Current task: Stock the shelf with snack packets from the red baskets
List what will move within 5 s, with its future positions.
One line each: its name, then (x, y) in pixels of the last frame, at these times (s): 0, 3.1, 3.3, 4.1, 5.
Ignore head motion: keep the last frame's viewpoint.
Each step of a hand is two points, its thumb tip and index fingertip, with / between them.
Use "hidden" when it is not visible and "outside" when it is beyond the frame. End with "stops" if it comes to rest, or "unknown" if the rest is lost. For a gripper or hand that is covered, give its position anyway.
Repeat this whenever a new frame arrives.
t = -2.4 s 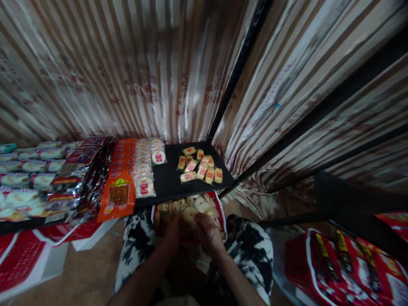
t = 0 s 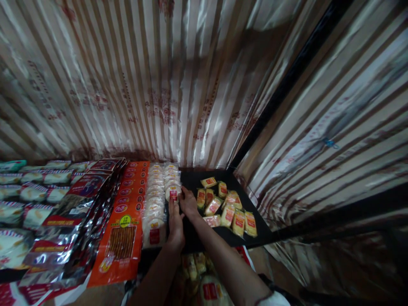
round white rice cracker packet with red label: hidden hidden (189, 297) (195, 292) (178, 209)
left hand: (175, 204)/(174, 196) (188, 293)/(183, 289) (182, 299)/(176, 302) (183, 291)/(178, 299) (185, 226)/(179, 213)
right hand: (181, 194)/(180, 187) outside/(186, 279) outside/(191, 285) (204, 290)/(203, 280) (183, 210)/(182, 208)

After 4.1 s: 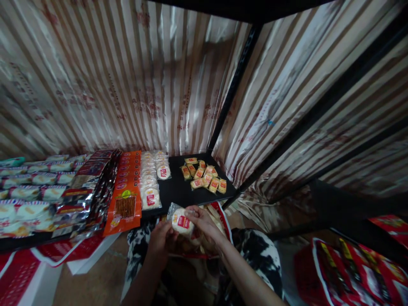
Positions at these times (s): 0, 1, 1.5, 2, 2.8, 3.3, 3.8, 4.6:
round white rice cracker packet with red label: (182, 221) (169, 181) (165, 177) stops
round white rice cracker packet with red label: hidden hidden hidden hidden hidden (197, 233) (191, 222) (175, 189)
left hand: (173, 219)/(171, 225) (174, 189)/(169, 182) (172, 183)/(167, 180) (172, 185)/(170, 181) (205, 244)/(211, 246) (195, 234)/(194, 222) (187, 222)/(184, 220) (174, 206)/(169, 203)
right hand: (185, 212)/(186, 213) (172, 180)/(171, 180) (171, 178)/(171, 175) (173, 177)/(173, 174) (216, 216)/(214, 209) (216, 220)/(208, 214) (196, 212)/(193, 208) (178, 187)/(178, 186)

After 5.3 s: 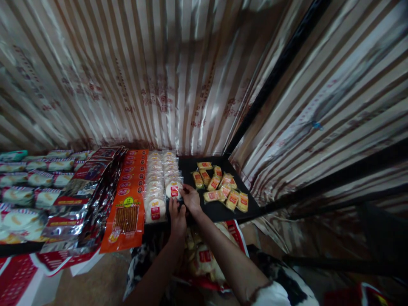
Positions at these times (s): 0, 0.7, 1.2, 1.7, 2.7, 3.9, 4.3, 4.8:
round white rice cracker packet with red label: hidden hidden (210, 262) (208, 259) (199, 245) (175, 195) stops
left hand: (181, 205)/(176, 197) (197, 237)/(202, 233) (211, 271)/(212, 268) (208, 271)/(205, 271) unknown
right hand: (180, 189)/(180, 186) (219, 235)/(213, 231) (206, 232)/(204, 223) (214, 236)/(208, 229) (209, 244)/(207, 242) (182, 196)/(182, 194) (194, 213)/(191, 207) (218, 258)/(216, 246)

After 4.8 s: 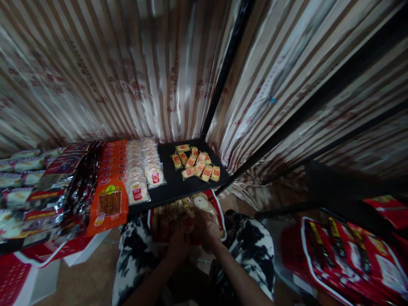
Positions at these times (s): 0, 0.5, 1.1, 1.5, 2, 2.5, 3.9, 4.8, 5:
round white rice cracker packet with red label: hidden hidden hidden hidden hidden hidden (165, 192) (157, 182) (156, 181)
left hand: (186, 235)/(190, 227) (179, 237)/(184, 231) (168, 202)/(168, 200) unknown
right hand: (198, 220)/(197, 212) (185, 217)/(182, 216) (190, 200)/(192, 193) unknown

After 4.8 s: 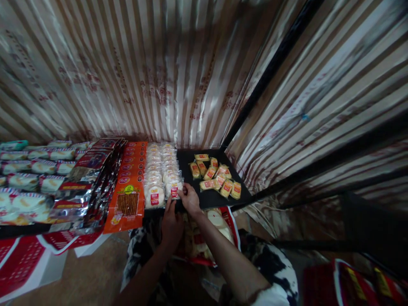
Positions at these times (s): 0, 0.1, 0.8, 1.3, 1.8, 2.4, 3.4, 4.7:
round white rice cracker packet with red label: hidden hidden hidden (211, 244) (190, 237) (184, 220) (199, 196) (178, 191)
left hand: (177, 212)/(178, 200) (177, 213)/(179, 200) (205, 255)/(212, 253) (200, 241)/(200, 240) (187, 235)/(180, 234) (181, 224)/(176, 222) (175, 196)/(178, 182) (176, 209)/(180, 196)
right hand: (179, 190)/(180, 185) (181, 191)/(182, 187) (216, 240)/(222, 228) (214, 230)/(208, 228) (201, 228)/(197, 227) (192, 224)/(191, 221) (204, 199)/(204, 200) (185, 191)/(183, 184)

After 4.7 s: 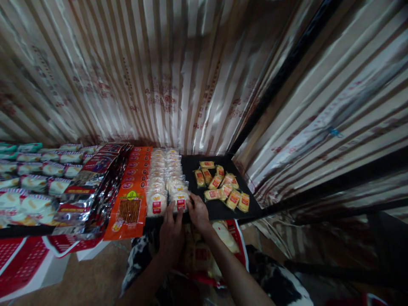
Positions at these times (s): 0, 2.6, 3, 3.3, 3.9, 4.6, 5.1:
round white rice cracker packet with red label: hidden (176, 236) (158, 218) (155, 211) (157, 208) (157, 205) (158, 209)
left hand: (178, 220)/(182, 207) (172, 247)/(173, 244) (153, 239)/(151, 225) (155, 225)/(147, 209) (155, 217)/(150, 200) (156, 215)/(152, 197) (164, 228)/(162, 212)
right hand: (188, 201)/(186, 193) (180, 240)/(178, 237) (165, 219)/(165, 216) (163, 213)/(162, 207) (178, 211)/(184, 196) (178, 212)/(184, 195) (223, 248)/(220, 241)

